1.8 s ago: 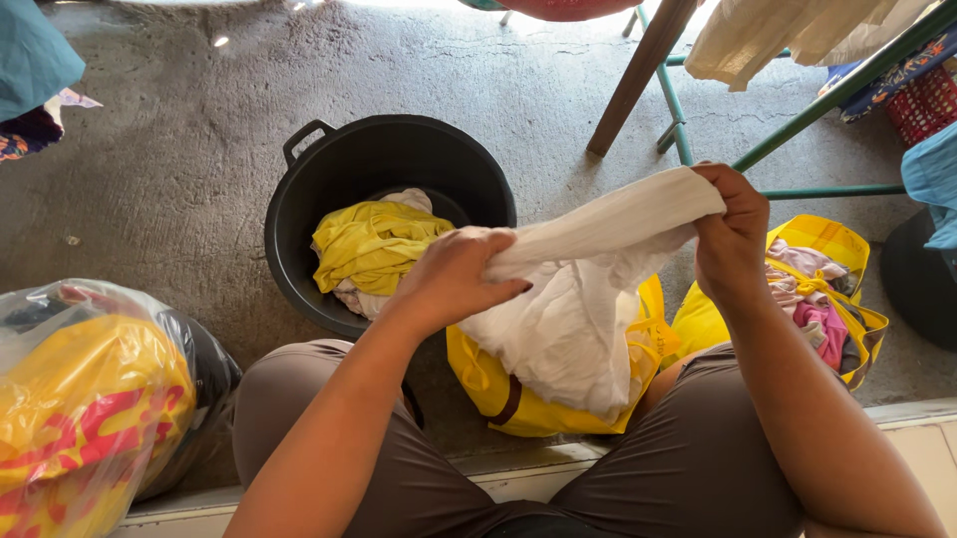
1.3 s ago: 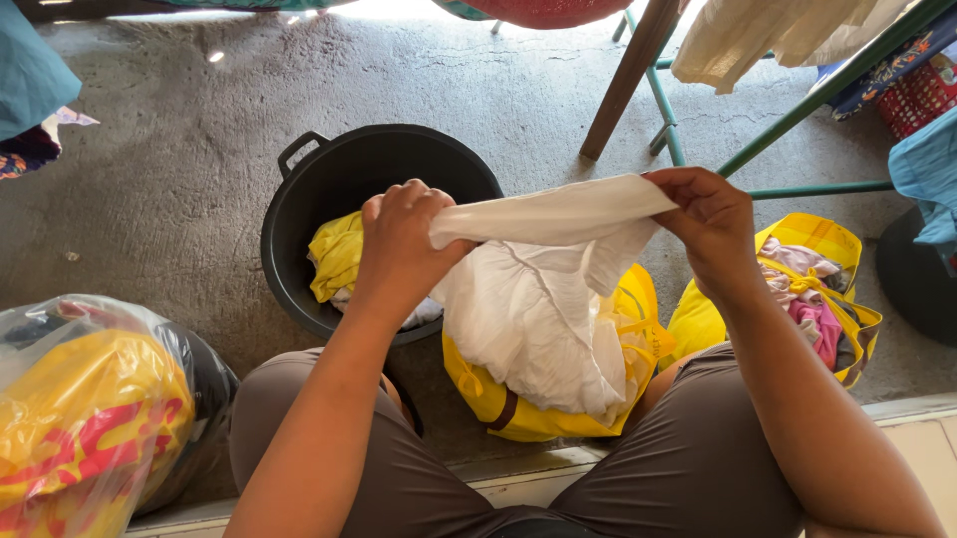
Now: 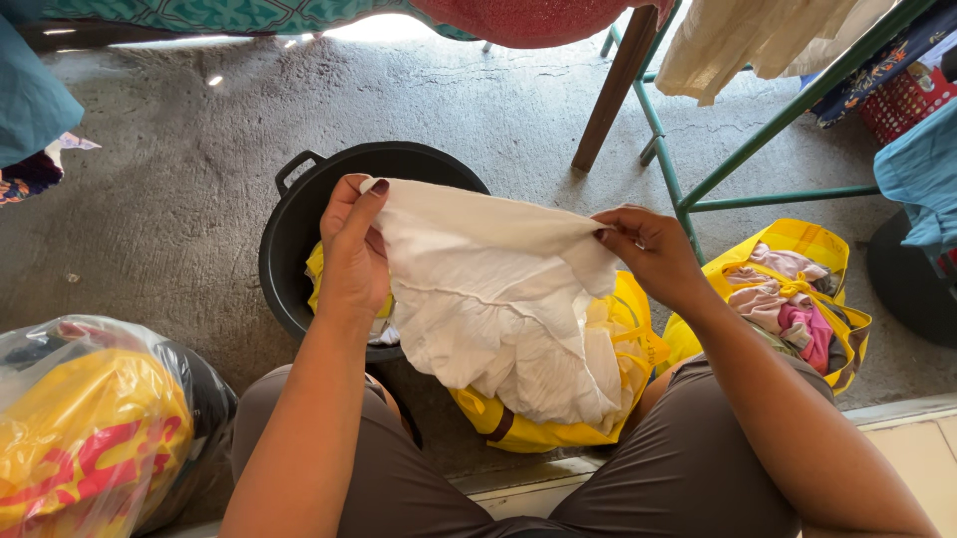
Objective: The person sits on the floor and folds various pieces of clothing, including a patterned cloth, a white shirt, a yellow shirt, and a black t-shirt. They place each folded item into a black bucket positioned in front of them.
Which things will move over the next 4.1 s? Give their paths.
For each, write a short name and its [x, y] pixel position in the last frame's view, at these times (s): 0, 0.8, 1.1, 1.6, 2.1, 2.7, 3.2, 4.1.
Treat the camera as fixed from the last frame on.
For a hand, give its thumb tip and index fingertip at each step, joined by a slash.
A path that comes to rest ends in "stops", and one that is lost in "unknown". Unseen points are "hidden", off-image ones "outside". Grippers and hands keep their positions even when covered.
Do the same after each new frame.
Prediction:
large white crinkled garment: [501, 296] [486, 300] [498, 290] [486, 295] [511, 286] [551, 296] [536, 282] [524, 297]
left hand: [380, 190]/[371, 188] [351, 177]/[345, 186] [344, 175]/[341, 188] [321, 173]/[317, 179] [349, 180]/[344, 184] [536, 295]/[525, 276] [475, 225]/[493, 223] [466, 217]/[476, 219]
right hand: [600, 237]/[588, 224] [593, 237]/[595, 222] [613, 209]/[607, 209] [604, 246]/[605, 224] [656, 202]/[641, 199] [661, 201]/[635, 191] [614, 229]/[606, 205] [615, 244]/[603, 242]

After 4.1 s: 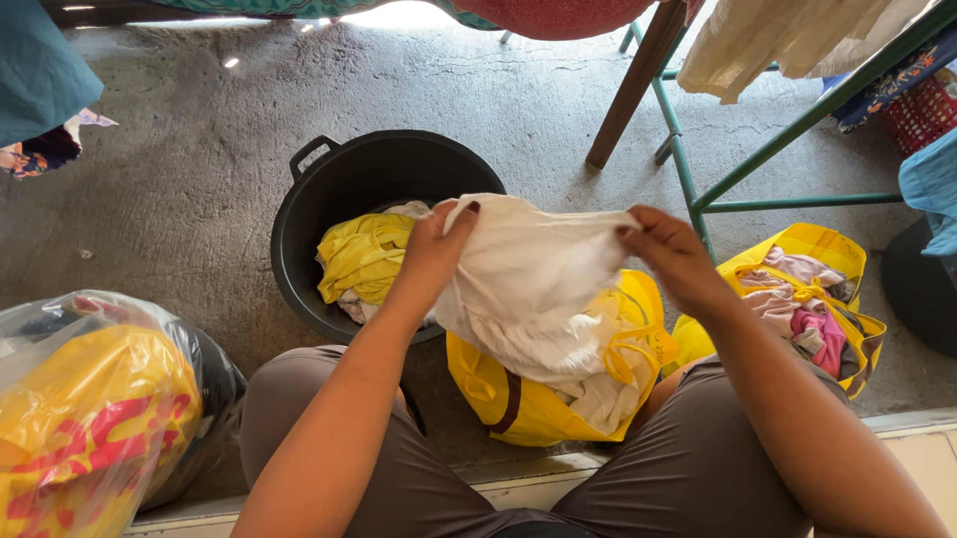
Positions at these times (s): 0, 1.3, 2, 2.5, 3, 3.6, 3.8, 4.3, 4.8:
large white crinkled garment: [531, 291] [554, 289] [460, 268] [471, 260] [463, 261] [431, 284] [454, 262] [499, 255] [467, 271]
left hand: [475, 209]/[485, 212] [499, 226]/[510, 233] [328, 155]/[353, 147] [343, 162]/[335, 146] [440, 198]/[450, 190] [316, 179]/[312, 202] [288, 184]/[284, 214] [423, 243]/[391, 220] [367, 217]/[376, 192]
right hand: [625, 241]/[612, 238] [652, 212]/[642, 208] [534, 363]/[529, 308] [578, 214]/[556, 202] [455, 131]/[436, 84] [555, 274]/[557, 278] [580, 194]/[562, 180] [589, 130]/[551, 133] [574, 281]/[555, 213]

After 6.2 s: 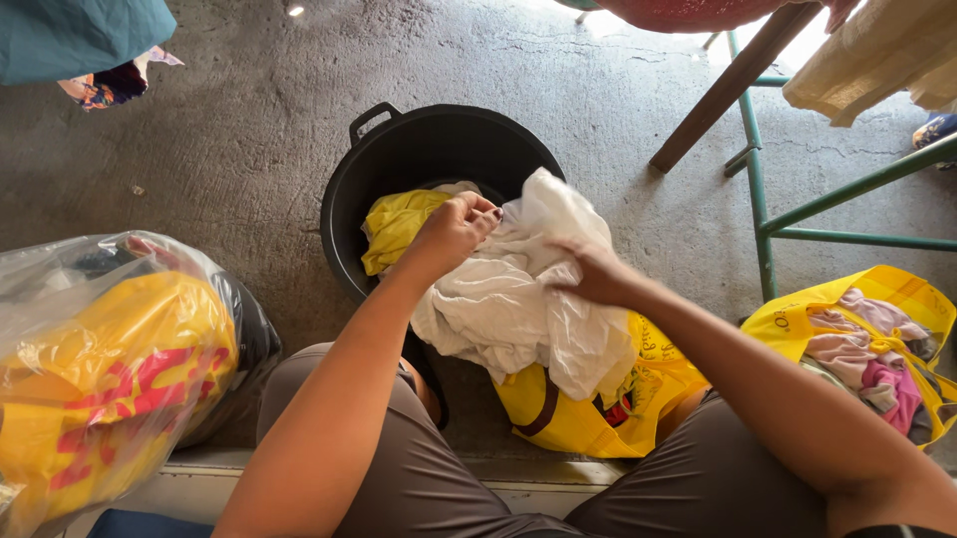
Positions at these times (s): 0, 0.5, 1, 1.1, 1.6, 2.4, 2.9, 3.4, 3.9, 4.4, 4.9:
large white crinkled garment: [523, 291] [537, 316] [550, 357] [551, 361] [563, 342] [548, 314] [580, 319] [595, 307] [549, 322] [516, 289] [545, 269]
left hand: [497, 216]/[492, 217] [536, 319]/[532, 290] [530, 354]/[516, 330] [533, 354]/[518, 329] [543, 298]/[539, 267] [465, 159]/[494, 150] [557, 251]/[533, 215] [549, 216]/[554, 220] [485, 154]/[533, 151] [368, 127]/[421, 96] [324, 113]/[335, 117]
right hand: [550, 291]/[549, 240] [597, 386]/[577, 375] [570, 343]/[563, 331] [571, 343]/[558, 325] [757, 231]/[720, 220] [584, 272]/[580, 257] [718, 187]/[671, 186] [795, 156]/[756, 157] [553, 309]/[557, 255] [581, 280]/[584, 276] [865, 111]/[839, 112]

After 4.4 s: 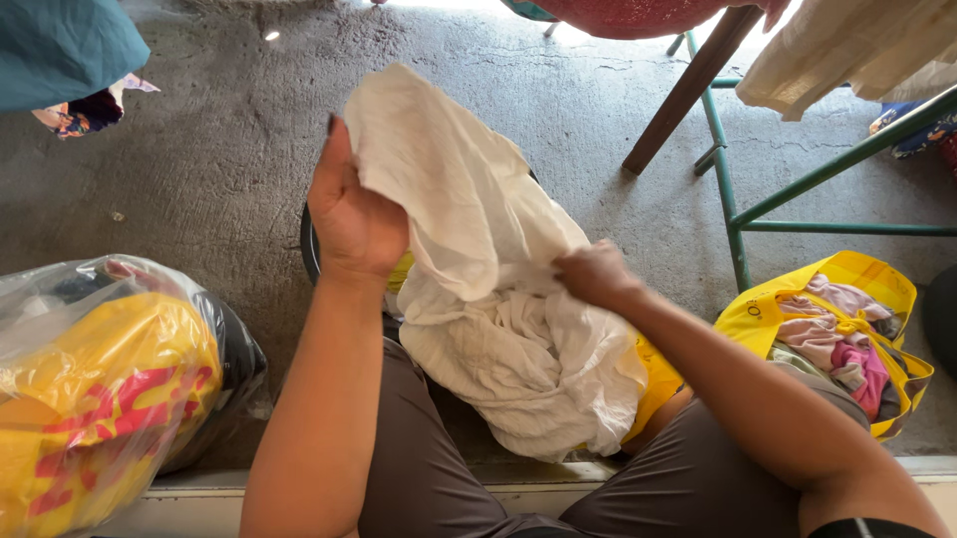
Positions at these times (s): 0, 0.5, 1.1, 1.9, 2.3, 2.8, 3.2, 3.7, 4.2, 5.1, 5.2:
large white crinkled garment: [493, 284] [504, 265] [557, 330] [606, 243] [433, 278] [443, 287] [398, 292] [383, 264] [357, 189] [412, 191] [412, 191]
black printed t-shirt: hidden hidden hidden hidden [552, 339] [552, 339] [552, 339] [552, 339] [552, 339] [591, 316] [608, 299]
left hand: [339, 129]/[389, 100] [298, 120]/[309, 125] [583, 235]/[555, 167] [519, 231]/[492, 194] [435, 184]/[408, 153] [454, 204]/[434, 183] [452, 239]/[431, 212] [415, 224]/[395, 205] [436, 234]/[415, 209] [607, 268]/[598, 262] [629, 247]/[616, 251]
right hand: [558, 277]/[561, 273] [796, 99]/[773, 101] [601, 227]/[585, 211] [825, 162]/[780, 115] [644, 237]/[617, 215] [559, 316]/[548, 284] [487, 337]/[494, 259] [478, 241]/[491, 241] [503, 226]/[500, 211] [665, 277]/[660, 257] [690, 272]/[693, 253]

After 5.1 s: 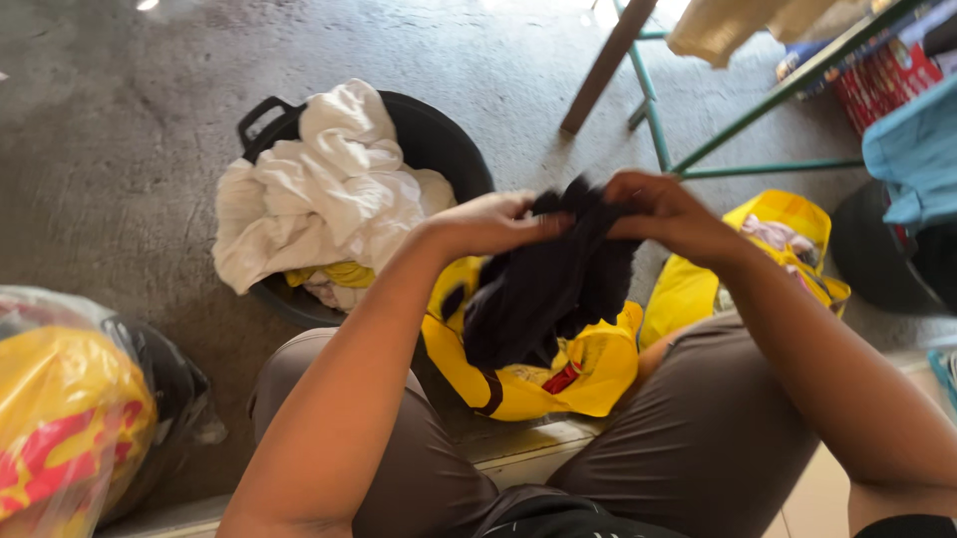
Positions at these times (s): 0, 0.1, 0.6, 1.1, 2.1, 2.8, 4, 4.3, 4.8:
black printed t-shirt: [546, 281] [562, 262] [597, 232] [562, 234] [571, 255] [316, 105] [341, 168] stops
small white shirt: hidden [552, 347] [552, 347] [552, 347] [552, 347] [552, 347] [540, 290] [520, 307] [556, 273]
left hand: [558, 230]/[547, 225] [577, 205]/[565, 211] [534, 190]/[544, 197] [436, 112]/[449, 110] [549, 220]/[524, 208] [353, 110]/[311, 76] [544, 257]/[533, 207] [516, 235]/[510, 227] [547, 210]/[533, 188]
right hand: [615, 232]/[609, 212] [640, 225]/[641, 204] [673, 276]/[630, 195] [713, 257]/[724, 235] [665, 212]/[648, 211] [622, 249]/[608, 239] [568, 259]/[567, 265] [548, 273]/[548, 268] [618, 206]/[603, 205]

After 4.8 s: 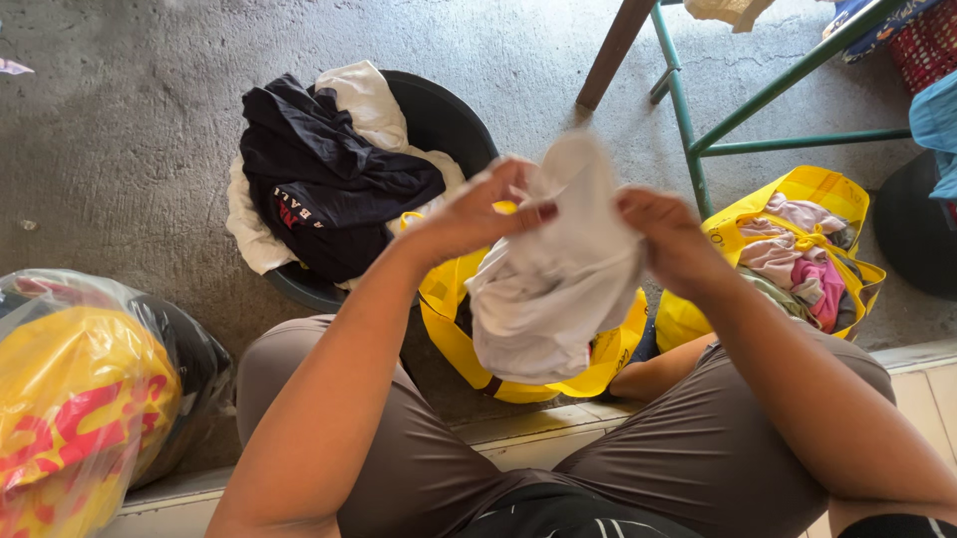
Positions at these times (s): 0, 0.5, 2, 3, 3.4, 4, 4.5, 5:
small white shirt: [556, 276] [600, 215] [547, 211] [524, 299] [520, 316] [609, 289] [614, 247] [710, 215]
left hand: [546, 213]/[534, 189] [528, 187]/[517, 195] [415, 114]/[410, 129] [519, 347]/[496, 325] [517, 310]/[505, 276] [552, 259]/[547, 250] [530, 200]/[537, 214] [573, 226]/[558, 215]
right hand: [622, 208]/[607, 206] [735, 150]/[713, 141] [832, 119]/[849, 118] [583, 327]/[573, 310] [552, 307]/[539, 286] [674, 218]/[683, 196] [755, 235]/[749, 228] [810, 250]/[797, 249]

